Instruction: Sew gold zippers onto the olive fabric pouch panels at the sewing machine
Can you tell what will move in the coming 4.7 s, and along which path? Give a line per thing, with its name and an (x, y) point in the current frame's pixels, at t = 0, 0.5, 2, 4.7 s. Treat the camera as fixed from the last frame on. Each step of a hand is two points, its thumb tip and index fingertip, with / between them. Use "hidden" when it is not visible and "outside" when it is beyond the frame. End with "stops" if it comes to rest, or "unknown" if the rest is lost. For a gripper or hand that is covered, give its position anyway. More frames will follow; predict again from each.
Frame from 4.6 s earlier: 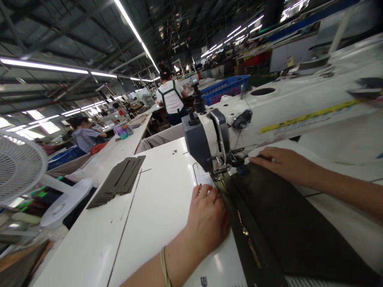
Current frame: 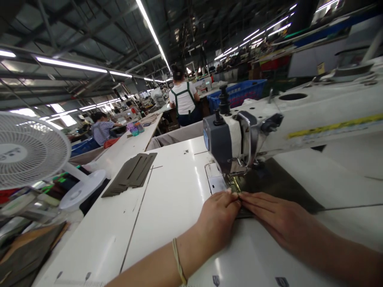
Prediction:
olive pouch panel with gold zipper and trim: (275, 185) (270, 175) (266, 170) (286, 213)
left hand: (237, 208)/(243, 204) (232, 195)/(237, 195) (234, 190)/(231, 192) (230, 196)/(232, 189)
right hand: (259, 209)/(239, 202) (256, 194)/(234, 190) (243, 184)/(235, 187) (268, 186)/(264, 183)

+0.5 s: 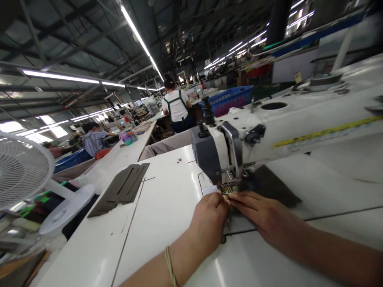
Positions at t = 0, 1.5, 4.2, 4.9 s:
olive pouch panel with gold zipper and trim: (263, 185) (259, 180) (283, 228) (287, 230)
left hand: (228, 208)/(232, 208) (229, 202)/(227, 204) (225, 210)/(227, 202) (227, 202)/(230, 204)
right hand: (251, 207)/(229, 203) (238, 195)/(230, 198) (262, 198)/(258, 194) (244, 199)/(233, 197)

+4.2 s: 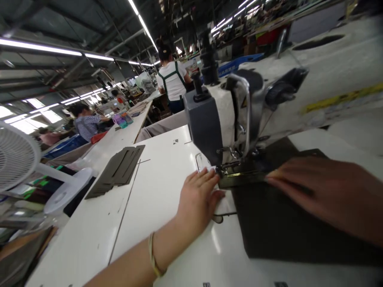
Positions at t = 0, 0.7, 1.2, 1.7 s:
olive pouch panel with gold zipper and trim: (287, 211) (290, 211) (277, 201) (282, 204)
left hand: (222, 192)/(224, 184) (225, 183)/(227, 186) stops
right hand: (265, 179)/(260, 175) (243, 180)/(231, 178) (240, 176)/(228, 176) (240, 175)/(230, 177)

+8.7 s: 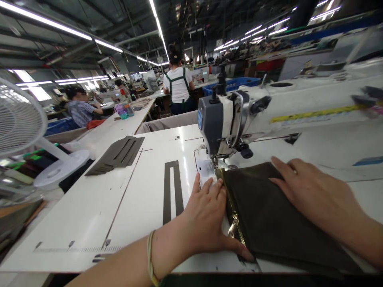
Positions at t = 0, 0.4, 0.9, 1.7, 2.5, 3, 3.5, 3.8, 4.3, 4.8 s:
olive pouch panel with gold zipper: (272, 214) (272, 211) (266, 211) (259, 207) (263, 204) (266, 202) (267, 206) (261, 190) (256, 181) (259, 183)
slotted olive zipper trim strip: (172, 191) (172, 191) (173, 194) (182, 219) (225, 218) (219, 212) (230, 215) (229, 203) (230, 196) (229, 197)
left hand: (257, 259)/(228, 186) (254, 259)/(229, 179) (207, 283)/(194, 209) (183, 200)/(192, 192) (222, 195)/(225, 187) (220, 192)/(223, 185) (223, 195)/(225, 189) (220, 183)/(222, 179) (220, 179)/(222, 176) (222, 178)/(223, 174)
right hand: (271, 175)/(267, 163) (238, 205)/(226, 181) (235, 199)/(224, 181) (233, 196)/(222, 179) (232, 200)/(220, 181) (238, 190)/(225, 175) (244, 202)/(228, 181) (238, 189)/(227, 169) (241, 186)/(231, 165) (240, 183)/(225, 163)

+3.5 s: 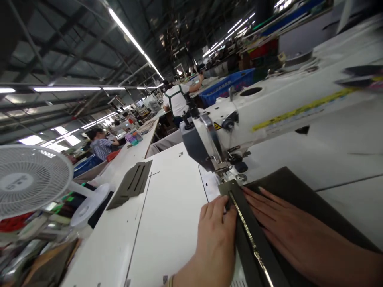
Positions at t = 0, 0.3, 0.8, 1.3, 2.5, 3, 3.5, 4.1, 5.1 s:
olive pouch panel with gold zipper: (287, 227) (276, 207) (265, 196) (270, 198) (276, 202) (278, 202) (269, 186) (264, 175) (259, 175)
slotted olive zipper trim strip: (251, 239) (245, 223) (241, 213) (243, 213) (240, 215) (245, 206) (239, 197) (233, 183) (236, 185)
left hand: (233, 217)/(236, 208) (229, 202)/(232, 196) (227, 198)/(231, 193) (228, 196)/(231, 191) (222, 205)/(230, 195) (231, 204)/(233, 200) (230, 196)/(231, 193) (221, 195)/(228, 190) (227, 201)/(232, 197)
right hand: (259, 224)/(233, 202) (251, 207)/(229, 188) (252, 203)/(231, 183) (250, 200)/(226, 180) unknown

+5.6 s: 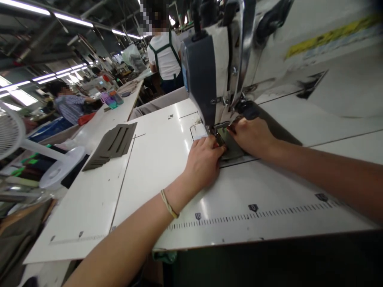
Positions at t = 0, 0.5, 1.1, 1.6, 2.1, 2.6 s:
slotted olive zipper trim strip: (227, 142) (226, 143) (224, 141) (223, 136) stops
left hand: (218, 155)/(225, 151) (216, 158)/(225, 151) (220, 160)/(227, 155) (216, 153)/(223, 147) (217, 153)/(220, 154) (213, 150)/(217, 152)

